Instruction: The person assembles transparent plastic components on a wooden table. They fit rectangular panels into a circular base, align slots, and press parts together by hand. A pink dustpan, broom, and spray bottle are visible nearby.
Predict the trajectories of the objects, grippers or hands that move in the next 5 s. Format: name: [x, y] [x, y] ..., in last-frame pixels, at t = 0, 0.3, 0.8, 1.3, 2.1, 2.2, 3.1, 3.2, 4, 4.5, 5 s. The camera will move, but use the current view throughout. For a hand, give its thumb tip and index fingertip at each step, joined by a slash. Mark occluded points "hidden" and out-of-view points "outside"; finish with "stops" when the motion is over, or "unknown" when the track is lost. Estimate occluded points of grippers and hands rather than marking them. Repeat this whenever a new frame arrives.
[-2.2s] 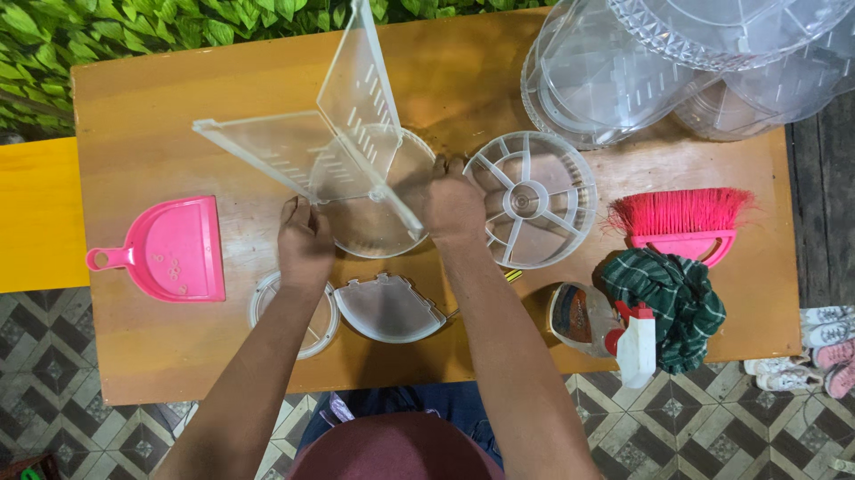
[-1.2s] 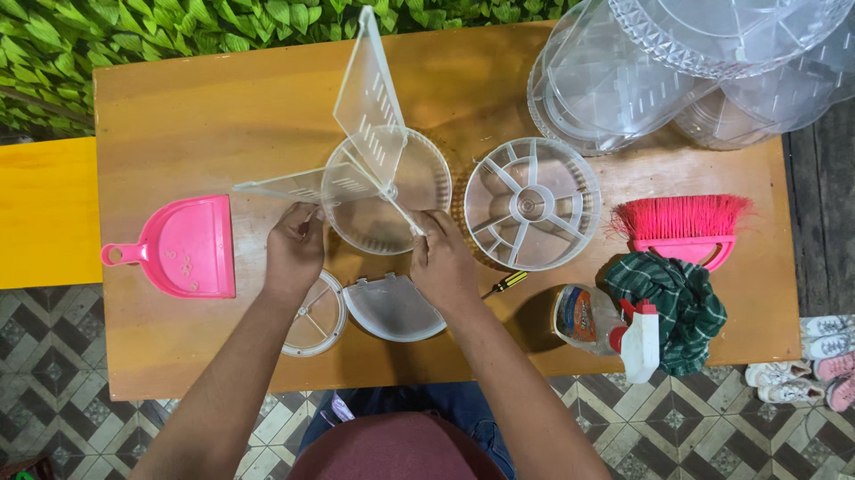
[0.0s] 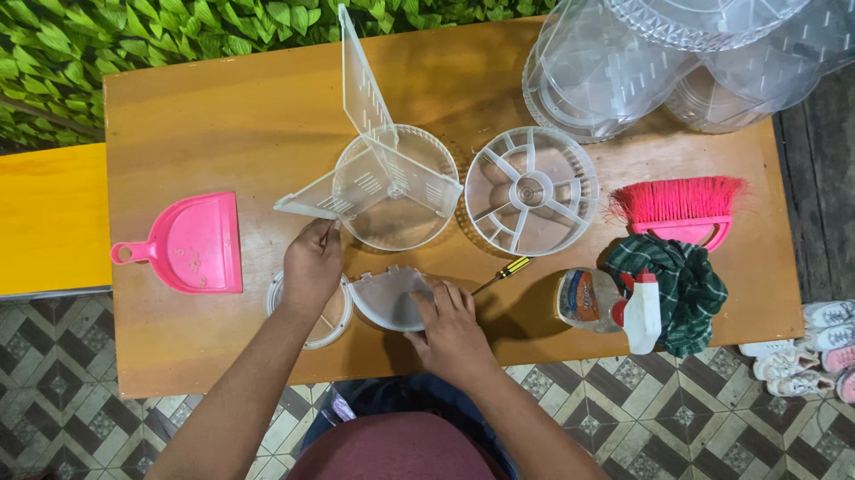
clear fan-shaped shelf tray: [393, 299] [397, 300] [400, 299] [398, 296] [406, 267] [406, 261] [399, 227] stops
left hand: [336, 227]/[340, 216] [337, 237]/[335, 220] [373, 299]/[369, 277] [375, 299]/[367, 277] [360, 262]/[359, 250] [360, 259]/[360, 247] [334, 225]/[338, 222] [335, 228]/[339, 226] [343, 244]/[347, 244] stops
right hand: [411, 337]/[413, 295] [417, 337]/[417, 290] [417, 340]/[418, 271] [416, 306]/[415, 264] [442, 279]/[434, 281] [437, 283]/[430, 276] [421, 246]/[419, 246] [423, 246]/[420, 245] [427, 244]/[425, 245] stops

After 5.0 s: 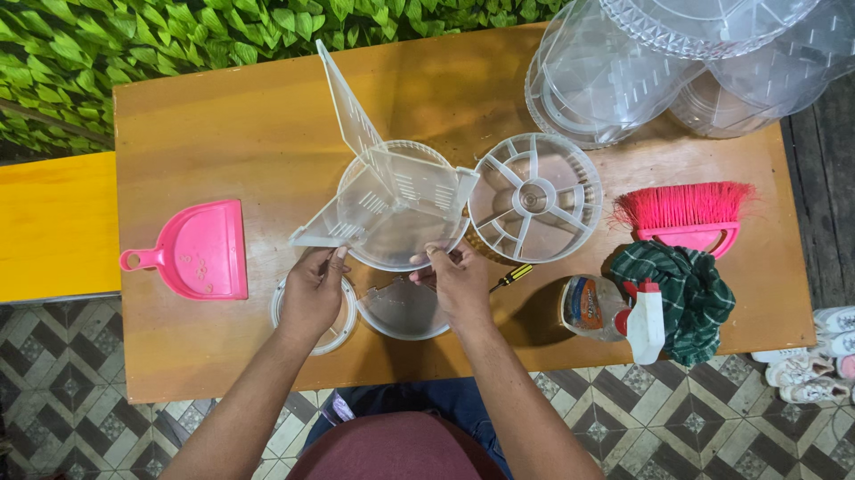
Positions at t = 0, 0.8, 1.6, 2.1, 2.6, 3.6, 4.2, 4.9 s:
clear fan-shaped shelf tray: [405, 235] [402, 234] [409, 230] [419, 225] [427, 223] [437, 220] stops
left hand: [343, 253]/[349, 247] [343, 256]/[346, 255] [356, 265]/[358, 263] [379, 274]/[381, 268] [391, 283]/[390, 261] [190, 297]/[186, 286] [198, 312]/[193, 291] [198, 311]/[193, 295]
right hand: [431, 248]/[428, 248] [427, 245]/[422, 247] [433, 237]/[428, 224] [441, 220]/[430, 217] [443, 218]/[443, 203] [265, 301]/[262, 291] [207, 278]/[196, 265] [211, 283]/[213, 276]

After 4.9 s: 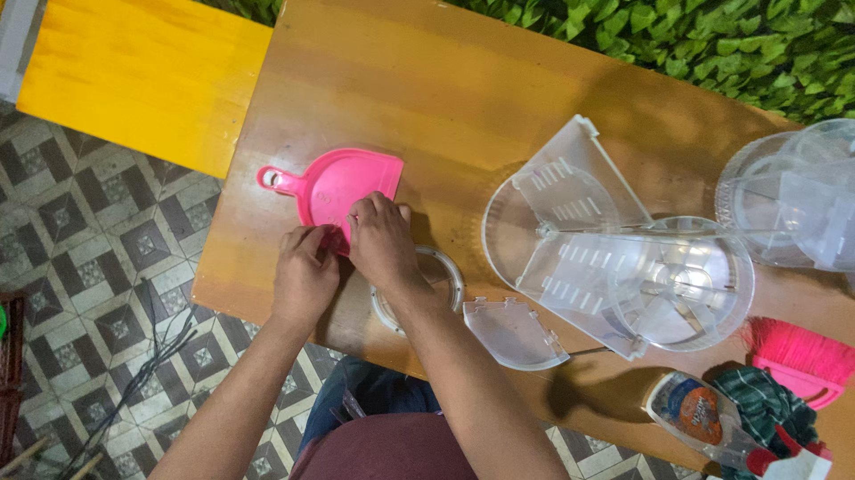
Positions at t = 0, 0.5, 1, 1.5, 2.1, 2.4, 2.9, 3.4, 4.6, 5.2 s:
clear round organizer base with three upright panels: [558, 231] [558, 231] [558, 231] [564, 239] [564, 236] [567, 237] [572, 240] [569, 237] [575, 239] [562, 231]
clear fan-shaped shelf tray: [628, 276] [628, 276] [628, 276] [623, 283] [616, 281] [614, 279] [613, 282] [611, 280] [598, 274] [610, 269]
pink dustpan: [345, 192] [368, 203] stops
left hand: [329, 245]/[330, 226] [460, 277]/[464, 270] [492, 281]/[493, 278] [558, 258]/[553, 254] [566, 256]/[567, 249] [565, 260]/[567, 253] [568, 282]/[561, 268] [554, 278]/[545, 264] [575, 275]/[570, 261] [492, 239]/[497, 221]
right hand: [351, 222]/[355, 216] [471, 277]/[471, 272] [509, 296]/[501, 287] [618, 318]/[604, 302] [602, 298]/[592, 293] [602, 295]/[592, 293] [605, 298]/[593, 297] [602, 298]/[589, 296] [596, 294]/[580, 293] [588, 326]/[585, 316]

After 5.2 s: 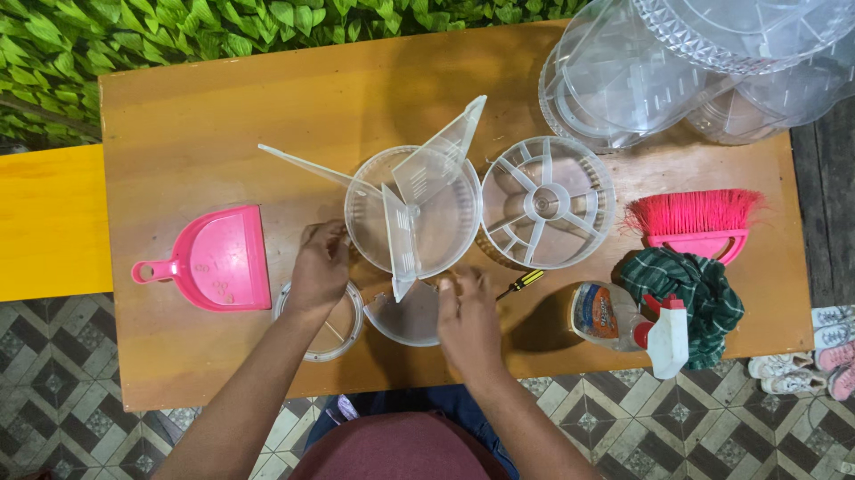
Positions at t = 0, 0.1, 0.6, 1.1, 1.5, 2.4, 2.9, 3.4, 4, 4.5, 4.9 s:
clear fan-shaped shelf tray: [448, 221] [448, 221] [445, 202] [434, 171] stops
clear fan-shaped shelf tray: [406, 313] [406, 313] [406, 313] [406, 313] [406, 313] [406, 313] [415, 320] [407, 313] [398, 298] [380, 258] [389, 250]
left hand: [341, 242]/[342, 224] [350, 244]/[349, 229] [361, 244]/[350, 248] [377, 254]/[363, 266] [373, 262]/[365, 267] [384, 321]/[378, 294] [381, 319]/[375, 297] [374, 308]/[370, 297] [361, 294]/[359, 281] [332, 260]/[330, 244] [336, 250]/[336, 232]
right hand: [448, 281]/[454, 272] [432, 295]/[446, 273] [440, 267]/[445, 260] [455, 243]/[457, 233] [444, 270]/[456, 253] [418, 355]/[443, 295] [424, 349]/[437, 292] [434, 314]/[435, 282] [433, 290]/[437, 271] [454, 257]/[459, 236] [452, 251]/[448, 235]

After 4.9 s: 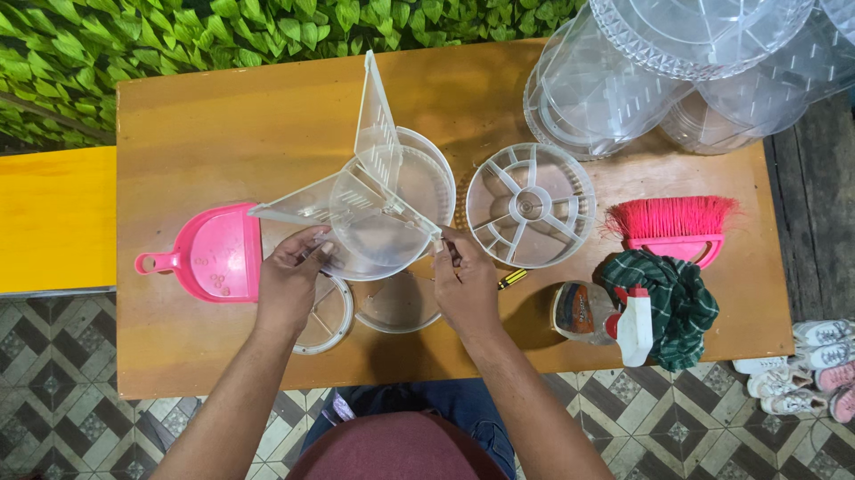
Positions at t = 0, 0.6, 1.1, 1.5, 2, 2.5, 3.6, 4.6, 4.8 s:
clear fan-shaped shelf tray: [422, 173] [422, 173] [422, 173] [422, 173] [422, 173] [422, 173] [422, 173] [416, 151] [409, 151]
clear fan-shaped shelf tray: [375, 243] [380, 239] [381, 237] [383, 237] [384, 237] [383, 237] [376, 238] [389, 232] [395, 234]
left hand: [329, 247]/[329, 231] [333, 234]/[338, 234] [334, 230]/[339, 230] [333, 231]/[339, 231] [334, 229]/[340, 231] [337, 227]/[342, 227] [315, 225]/[320, 223] [339, 261]/[336, 249] [347, 268]/[347, 259]
right hand: [437, 248]/[434, 233] [437, 242]/[435, 229] [438, 242]/[436, 227] [443, 243]/[439, 228] [443, 242]/[440, 228] [430, 249]/[436, 231] [421, 245]/[427, 234] [444, 214]/[448, 211] [448, 208]/[452, 196]

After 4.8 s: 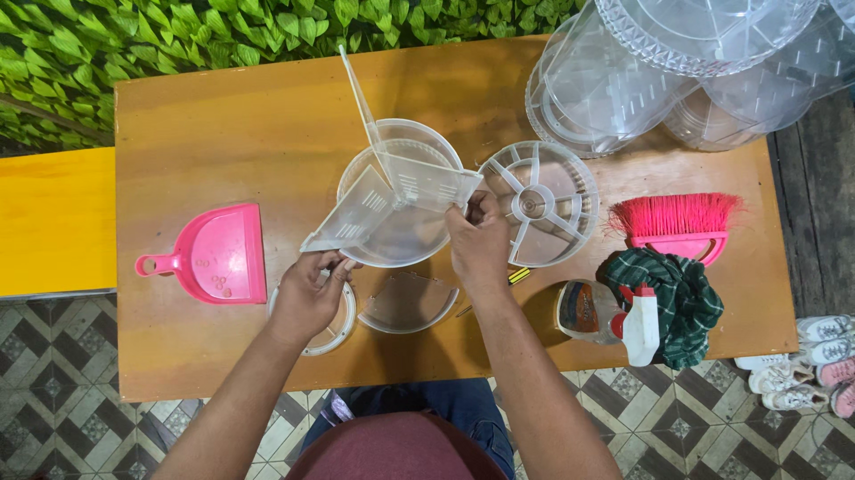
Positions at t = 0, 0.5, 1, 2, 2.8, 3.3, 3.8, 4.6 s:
clear fan-shaped shelf tray: [398, 231] [406, 229] [405, 229] [393, 233] [381, 239] stops
left hand: [350, 264]/[350, 256] [359, 266]/[350, 257] [359, 266]/[350, 259] [366, 255]/[361, 243] [353, 233]/[351, 233] [349, 232]/[343, 231] [344, 233]/[338, 230] [343, 226]/[334, 229]
right hand: [452, 204]/[455, 192] [444, 216]/[451, 189] [446, 211]/[446, 189] [431, 205]/[433, 200] [426, 226]/[411, 201] [416, 218]/[407, 204] [409, 222]/[398, 202] [413, 219]/[406, 203]

